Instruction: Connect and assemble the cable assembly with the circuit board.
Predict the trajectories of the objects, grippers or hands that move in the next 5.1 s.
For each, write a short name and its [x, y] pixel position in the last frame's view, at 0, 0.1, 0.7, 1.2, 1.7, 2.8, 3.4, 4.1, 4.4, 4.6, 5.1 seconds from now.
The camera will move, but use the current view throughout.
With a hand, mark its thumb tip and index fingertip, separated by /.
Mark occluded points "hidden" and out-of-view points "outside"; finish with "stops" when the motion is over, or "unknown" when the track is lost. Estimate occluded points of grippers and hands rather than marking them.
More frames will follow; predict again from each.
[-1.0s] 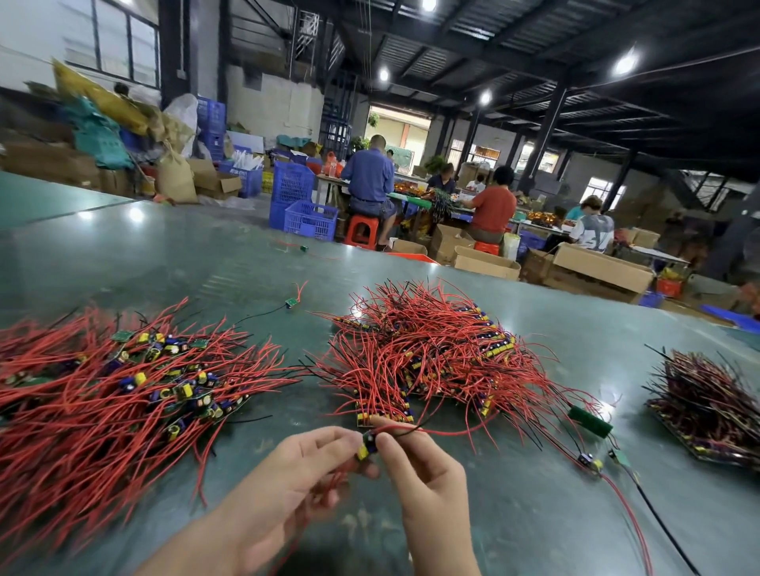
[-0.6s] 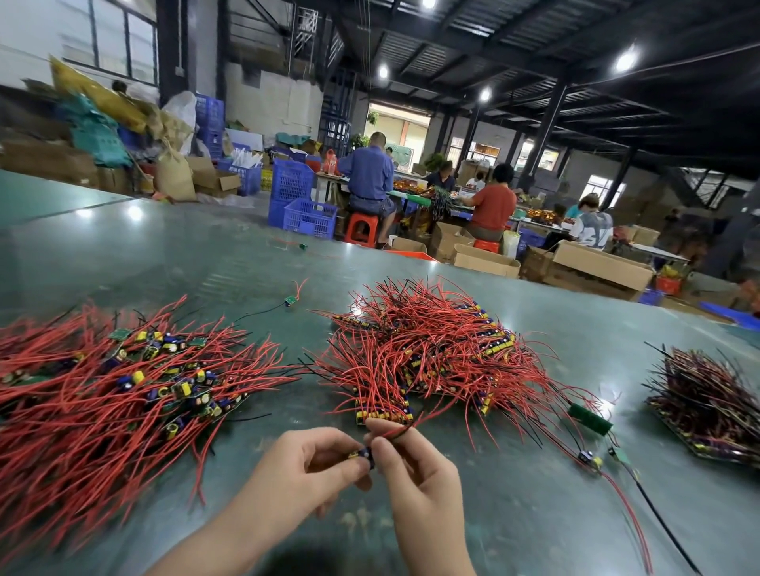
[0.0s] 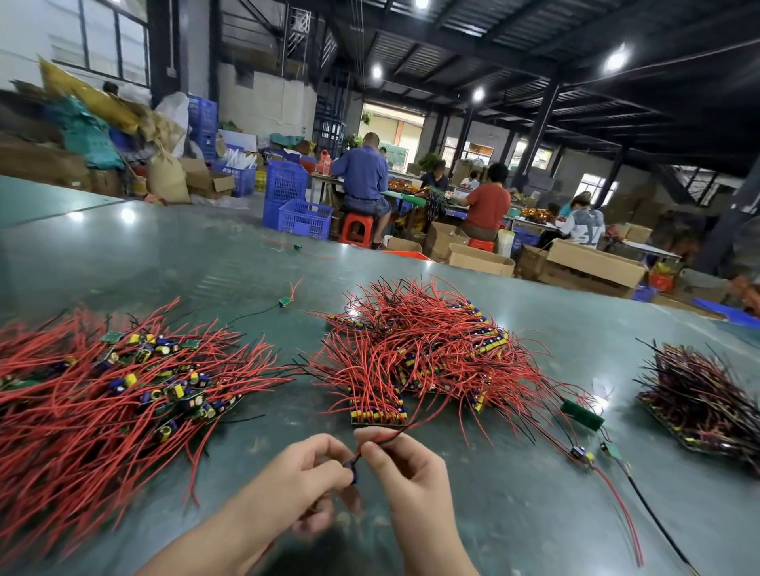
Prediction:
small circuit board with red and black wires: [349, 472] [342, 477] [317, 460] [308, 462] [318, 468] [321, 481] [313, 456] [315, 470] [318, 460] [332, 472] [331, 476]
left hand: [353, 474]/[356, 472] [353, 459]/[364, 485] [343, 441]/[321, 487] [347, 456]/[333, 469] [354, 456]/[356, 455] [352, 456]/[336, 492] [345, 433]/[329, 482] [360, 453]/[343, 472] [365, 446]/[335, 487] [365, 458]/[356, 492] [366, 475]/[355, 465]
right hand: [360, 450]/[351, 445] [358, 445]/[349, 442] [369, 427]/[351, 427] [388, 430]/[369, 427] [406, 424]/[394, 422] [424, 415]/[407, 410] [457, 402]/[431, 403] [439, 409]/[417, 410] [443, 408]/[430, 412] [455, 409]/[436, 407] [415, 413]/[397, 407]

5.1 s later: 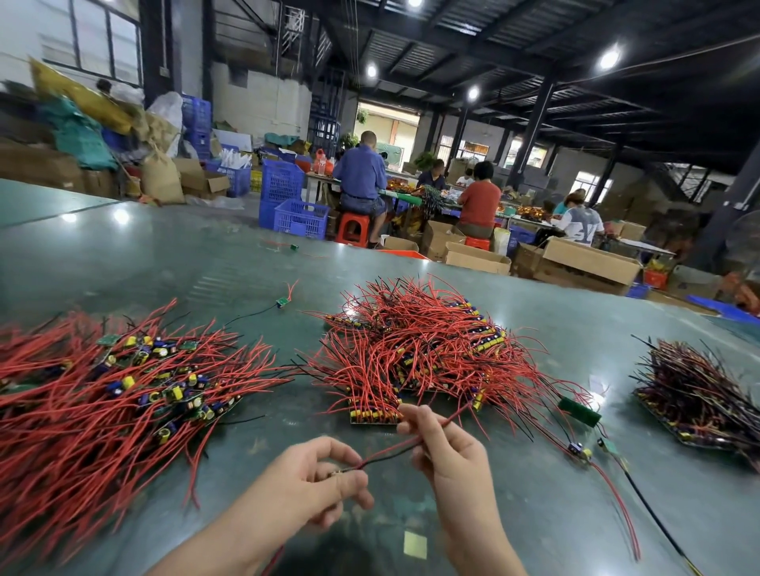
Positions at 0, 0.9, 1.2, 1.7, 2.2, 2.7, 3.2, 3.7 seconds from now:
small circuit board with red and black wires: [331, 476] [325, 463] [325, 462] [326, 461] [335, 464] [212, 420] stops
left hand: [367, 475]/[356, 465] [349, 458]/[341, 461] [345, 457]/[339, 457] [357, 463]/[346, 457] [352, 472]/[349, 462] [201, 397]/[186, 357] [368, 524]/[364, 479] [358, 465]/[353, 422]
right hand: [415, 412]/[397, 407] [369, 443]/[367, 442] [396, 425]/[385, 432] [433, 408]/[422, 419] [448, 405]/[442, 403] [445, 417]/[428, 409] [387, 437]/[396, 404] [381, 426]/[390, 396]

